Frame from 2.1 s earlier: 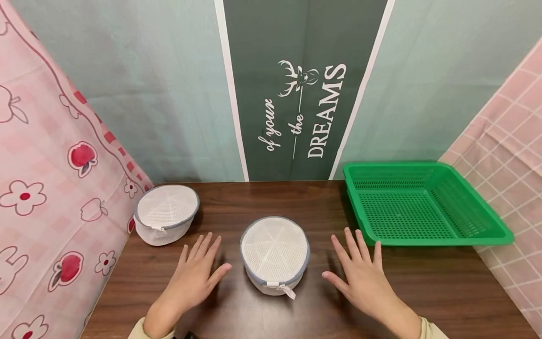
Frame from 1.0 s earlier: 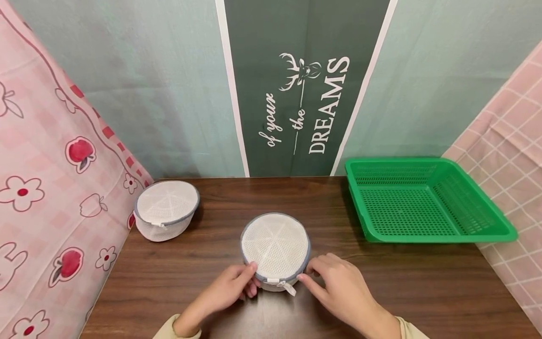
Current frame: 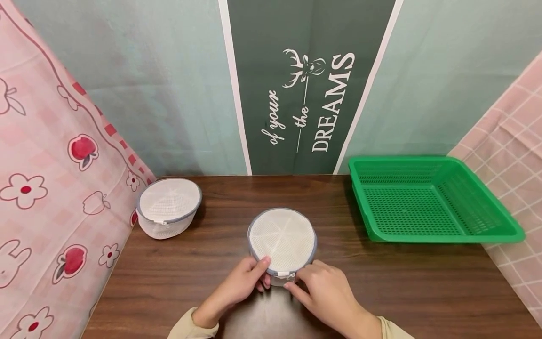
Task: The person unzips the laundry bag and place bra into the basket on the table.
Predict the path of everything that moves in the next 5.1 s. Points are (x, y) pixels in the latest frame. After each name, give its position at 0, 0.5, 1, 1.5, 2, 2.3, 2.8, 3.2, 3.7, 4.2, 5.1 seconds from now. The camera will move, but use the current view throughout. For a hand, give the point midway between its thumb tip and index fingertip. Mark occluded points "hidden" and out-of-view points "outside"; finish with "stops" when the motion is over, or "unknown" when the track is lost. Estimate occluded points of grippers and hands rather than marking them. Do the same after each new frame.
left hand: (274, 274) (278, 273) (278, 274) (275, 270) (283, 274) (285, 275) stops
right hand: (299, 291) (303, 285) (310, 286) (309, 286) (307, 284) (306, 285) (307, 284) (309, 285) (311, 285) (313, 285) (334, 273)

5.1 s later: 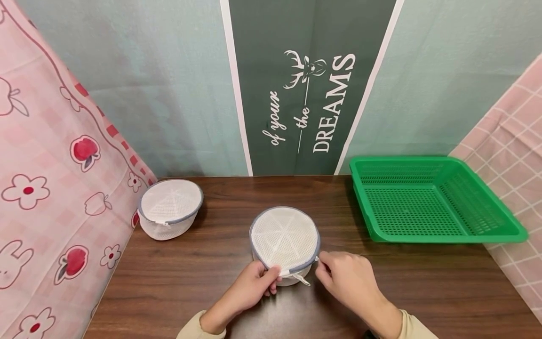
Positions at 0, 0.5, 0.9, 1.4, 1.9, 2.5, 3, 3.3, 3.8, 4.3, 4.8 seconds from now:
left hand: (285, 279) (284, 280) (284, 281) (285, 282) (284, 282) (284, 278) (279, 266) (279, 264) (276, 263) (280, 261) (286, 263)
right hand: (336, 273) (341, 266) (345, 261) (343, 253) (341, 245) (343, 247) (342, 253) (341, 254) (340, 258) (336, 264) (328, 271)

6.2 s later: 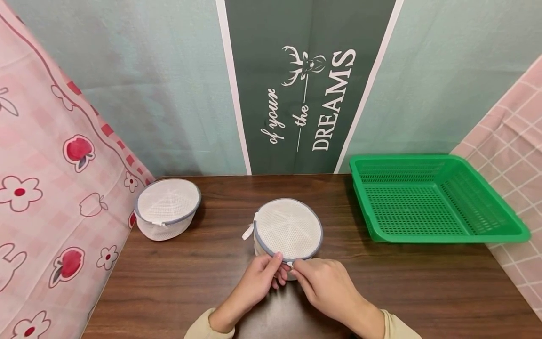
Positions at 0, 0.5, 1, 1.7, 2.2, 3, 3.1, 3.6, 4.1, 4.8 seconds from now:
right hand: (302, 280) (307, 280) (310, 278) (324, 274) (333, 269) (340, 259) (341, 256) (343, 250) (342, 240) (343, 238)

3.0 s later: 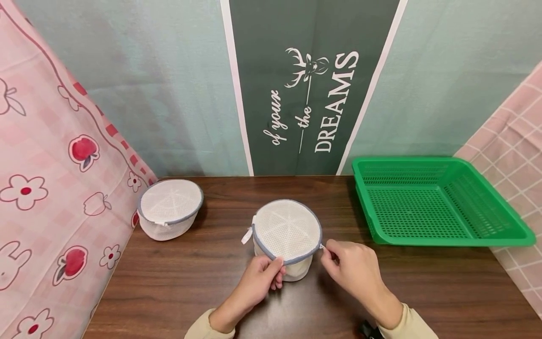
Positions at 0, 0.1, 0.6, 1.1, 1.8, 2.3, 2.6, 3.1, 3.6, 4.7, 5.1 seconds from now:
right hand: (342, 260) (343, 258) (345, 251) (344, 242) (345, 240) (346, 245) (346, 247) (346, 251) (345, 256) (332, 271) (322, 277)

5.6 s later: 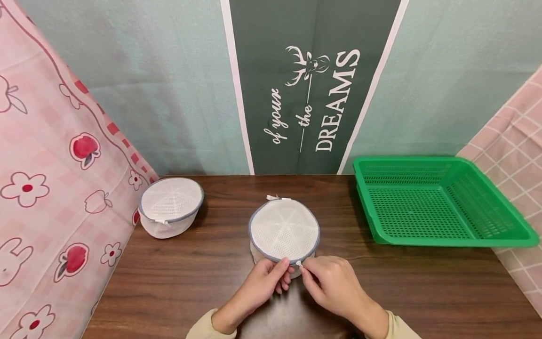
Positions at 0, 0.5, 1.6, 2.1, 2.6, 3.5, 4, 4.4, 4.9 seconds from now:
left hand: (296, 271) (294, 268) (294, 269) (293, 269) (293, 269) (292, 269) (290, 271) (290, 272) (285, 266)
right hand: (313, 278) (310, 281) (315, 276) (323, 272) (329, 266) (340, 255) (342, 246) (343, 242) (342, 249)

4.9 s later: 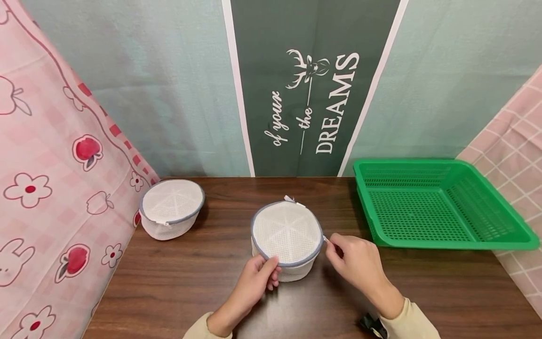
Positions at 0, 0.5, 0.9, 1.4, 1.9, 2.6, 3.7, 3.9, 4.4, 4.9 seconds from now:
left hand: (285, 268) (284, 263) (275, 259) (295, 275) (300, 281) (297, 275) (293, 273) (293, 273) (291, 274) (288, 274)
right hand: (342, 251) (341, 256) (335, 264) (332, 265) (329, 271) (317, 279) (312, 279) (315, 276) (324, 270) (333, 263)

